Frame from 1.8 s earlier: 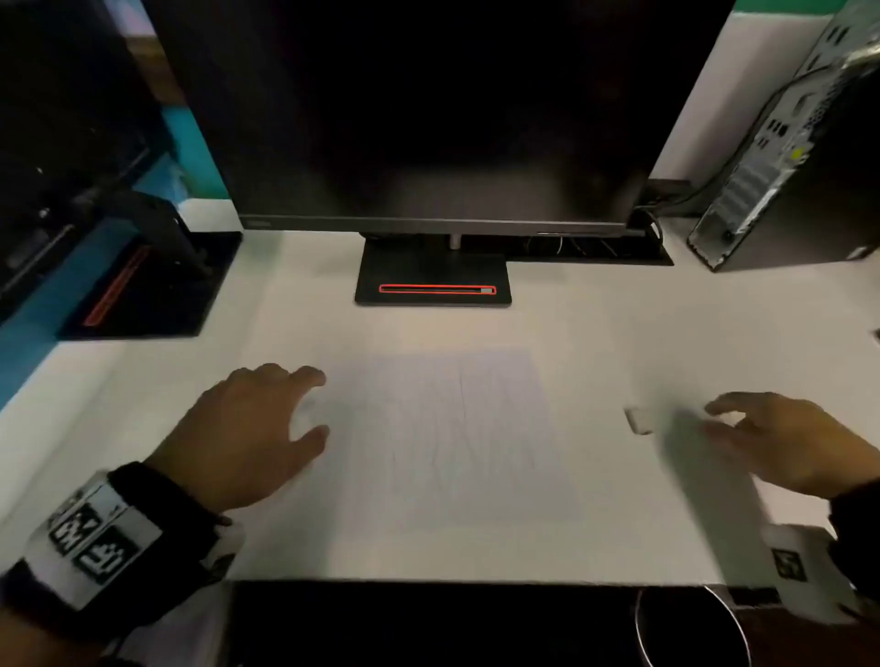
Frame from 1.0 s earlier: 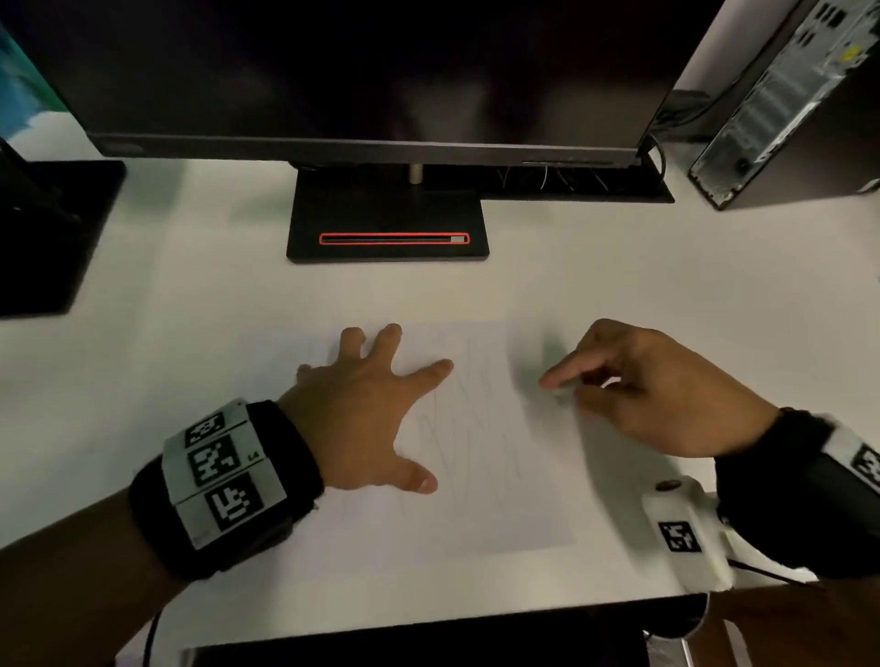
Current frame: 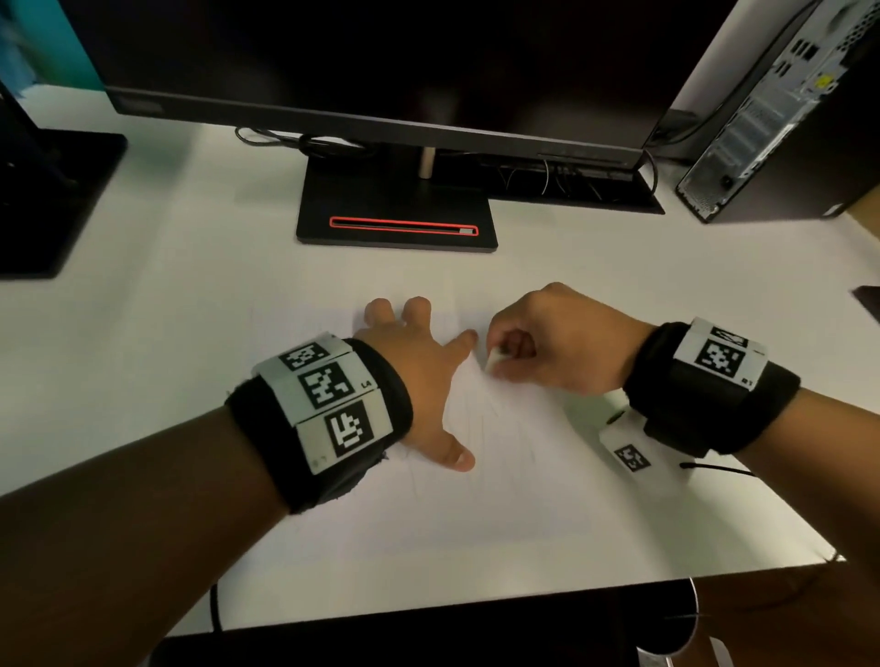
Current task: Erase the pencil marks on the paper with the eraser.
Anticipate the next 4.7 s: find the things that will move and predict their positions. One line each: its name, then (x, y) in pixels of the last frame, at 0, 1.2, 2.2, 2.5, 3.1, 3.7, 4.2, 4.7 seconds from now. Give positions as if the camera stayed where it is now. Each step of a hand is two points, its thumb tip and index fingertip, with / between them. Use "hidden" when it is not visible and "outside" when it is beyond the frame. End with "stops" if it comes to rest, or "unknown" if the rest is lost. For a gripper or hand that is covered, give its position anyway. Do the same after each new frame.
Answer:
small white eraser: (492, 360) hidden (486, 382) (487, 379) (506, 373) (507, 380) (511, 383) (517, 395)
left hand: (470, 462)/(467, 333) (472, 461)/(468, 328) (470, 460)/(467, 327) (470, 459)/(467, 327) (470, 457)/(468, 325) (470, 458)/(468, 324) (475, 450)/(479, 334) (474, 448)/(485, 339)
right hand: (494, 363)/(500, 364) (497, 340)/(538, 357) (488, 368)/(530, 389) (489, 367)/(526, 389) (505, 365)/(543, 380) (506, 373)/(547, 392) (512, 376)/(553, 395) (517, 385)/(560, 404)

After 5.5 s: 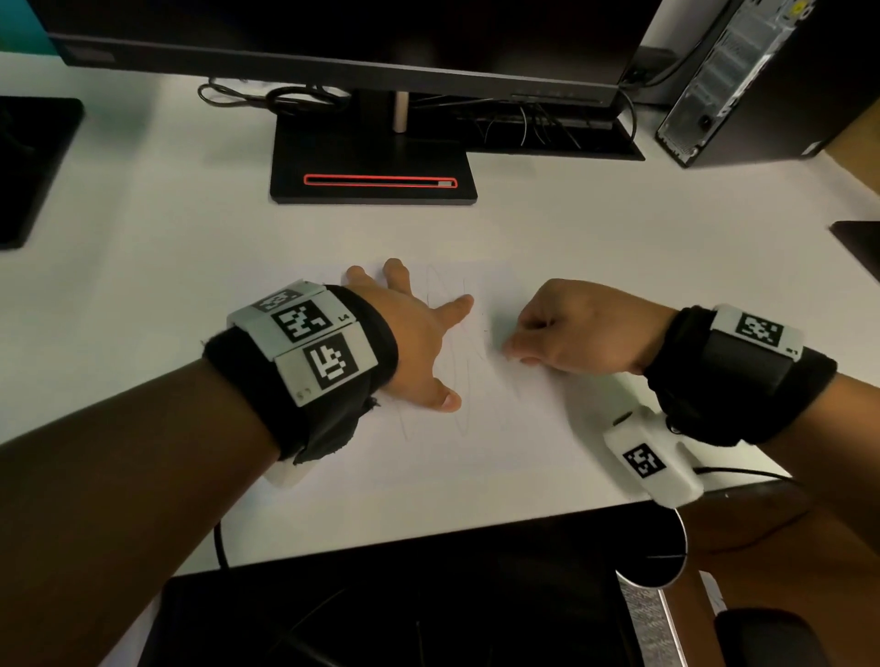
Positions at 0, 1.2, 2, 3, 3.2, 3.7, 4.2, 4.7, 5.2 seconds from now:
small white eraser: (509, 356) (508, 393) (526, 385) (521, 403) (508, 428) (502, 447) (504, 452) (494, 428) (486, 412)
right hand: (507, 347)/(555, 359) (502, 378)/(548, 395) (514, 374)/(561, 392) (513, 393)/(562, 407) (504, 408)/(553, 423) (499, 425)/(554, 432) (497, 430)/(550, 446) (489, 405)/(535, 423) (480, 391)/(524, 410)

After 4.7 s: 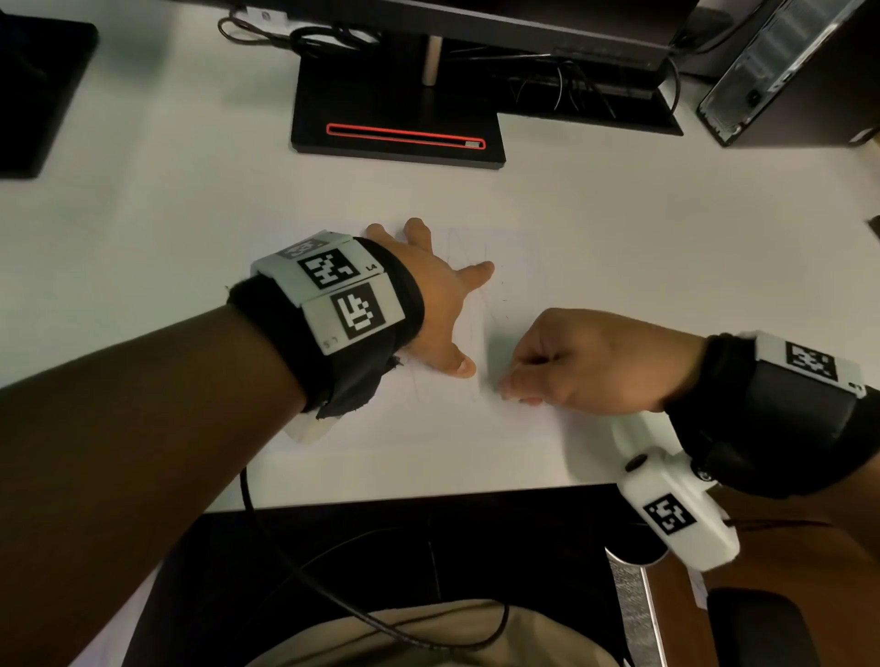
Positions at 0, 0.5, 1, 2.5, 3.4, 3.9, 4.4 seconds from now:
small white eraser: (506, 397) (500, 381) (502, 354) (504, 303) (482, 286) (491, 251) (489, 240)
left hand: (477, 358)/(488, 250) (477, 360)/(488, 252) (476, 357)/(487, 253) (473, 357)/(447, 234) (474, 360)/(446, 241) stops
right hand: (503, 375)/(548, 396) (495, 360)/(539, 382) (498, 335)/(541, 358) (496, 296)/(531, 319) (476, 277)/(504, 296) (487, 250)/(509, 268) (486, 244)/(500, 261)

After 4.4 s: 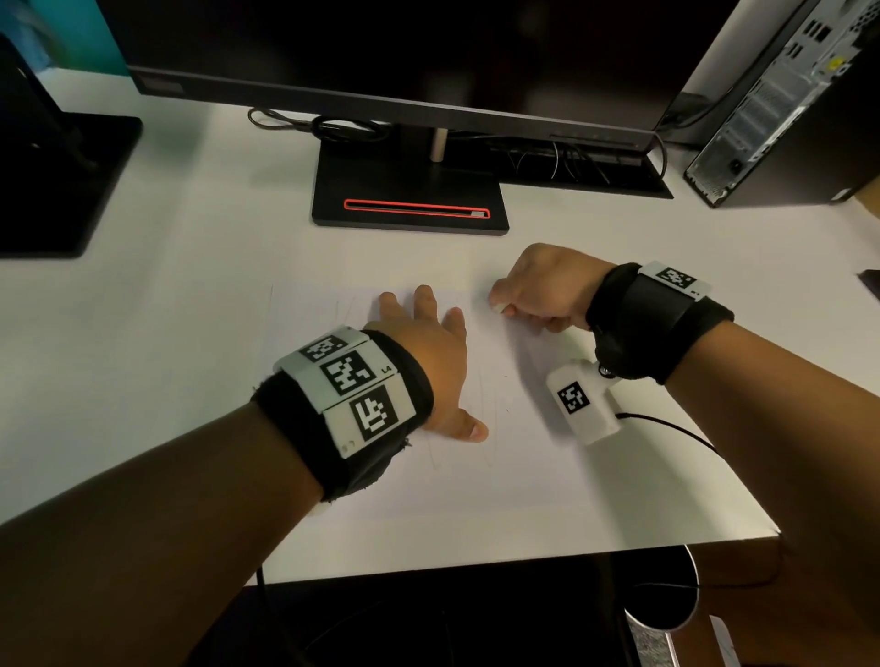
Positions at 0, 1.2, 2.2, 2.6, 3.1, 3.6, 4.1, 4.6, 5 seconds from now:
small white eraser: (496, 305) (575, 353) (485, 337) (490, 302) (536, 286) (509, 339) (517, 331) (512, 363) (509, 365)
left hand: (480, 428)/(453, 306) (430, 468)/(419, 310) (429, 481)/(404, 328) (430, 482)/(405, 326) (432, 483)/(412, 326) (433, 484)/(446, 330) stops
right hand: (493, 308)/(508, 325) (566, 356)/(563, 383) (485, 334)/(469, 368) (490, 299)/(482, 318) (540, 287)/(528, 296) (504, 330)/(530, 351) (512, 324)/(540, 342) (506, 354)/(535, 368) (497, 361)/(531, 372)

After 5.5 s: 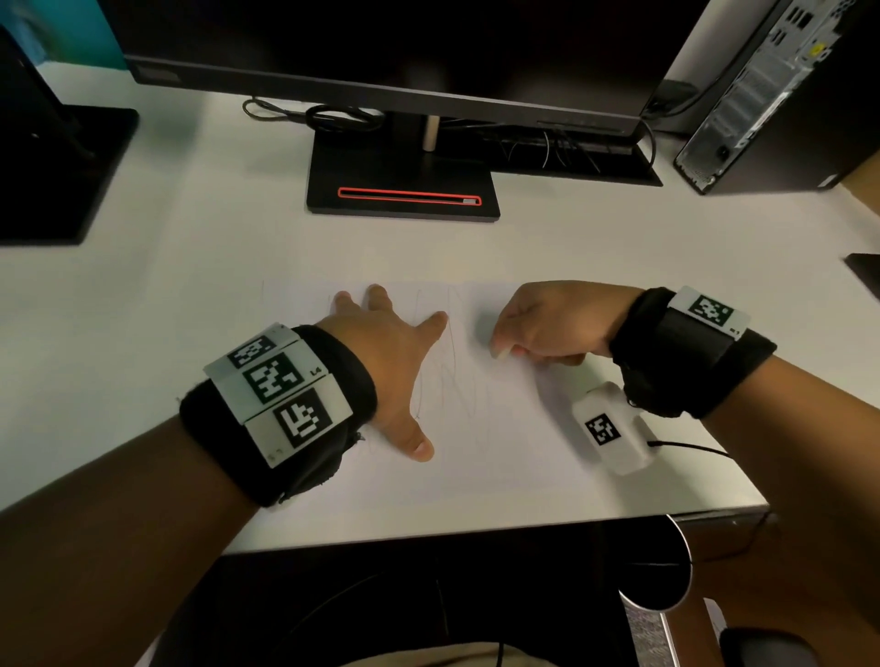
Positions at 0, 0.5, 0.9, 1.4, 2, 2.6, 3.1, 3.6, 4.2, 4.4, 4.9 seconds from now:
small white eraser: (500, 353) (490, 336) (482, 332) (476, 323) (472, 305) (462, 302) (449, 299) (450, 293) (452, 325) (456, 336) (461, 353)
left hand: (428, 453)/(438, 309) (428, 455)/(438, 312) (429, 454)/(439, 310) (428, 455)/(438, 311) (428, 456)/(423, 309) (424, 457)/(408, 307) stops
right hand: (490, 350)/(522, 355) (480, 333)/(509, 339) (473, 325)/(510, 331) (469, 317)/(499, 326) (465, 302)/(494, 312) (458, 301)/(482, 309) (450, 296)/(472, 299) (447, 289)/(471, 299) (448, 317)/(476, 322) (453, 320)/(481, 331) (457, 336)/(492, 342)

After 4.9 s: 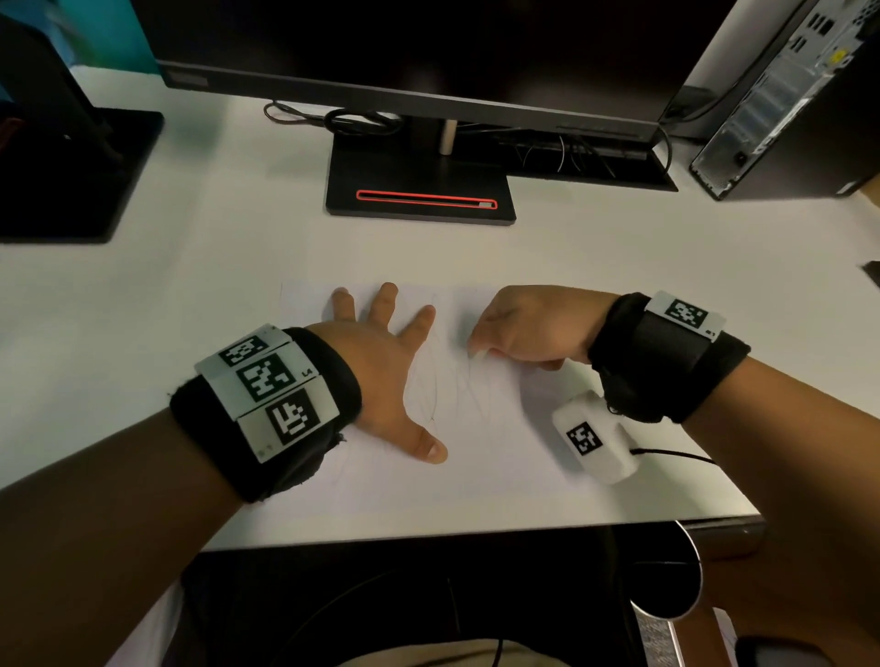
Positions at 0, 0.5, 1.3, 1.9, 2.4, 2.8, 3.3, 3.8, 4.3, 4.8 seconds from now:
small white eraser: (478, 355) (480, 374) (493, 382) (507, 385) (514, 395) (500, 436) (486, 438) (493, 435) (503, 436) (509, 448)
right hand: (475, 339)/(510, 345) (474, 355)/(513, 359) (483, 367)/(526, 369) (492, 372)/(535, 381) (500, 381)/(547, 398) (489, 410)/(541, 416) (476, 411)/(526, 421) (479, 410)/(531, 425) (487, 415)/(540, 434) (492, 430)/(541, 446)

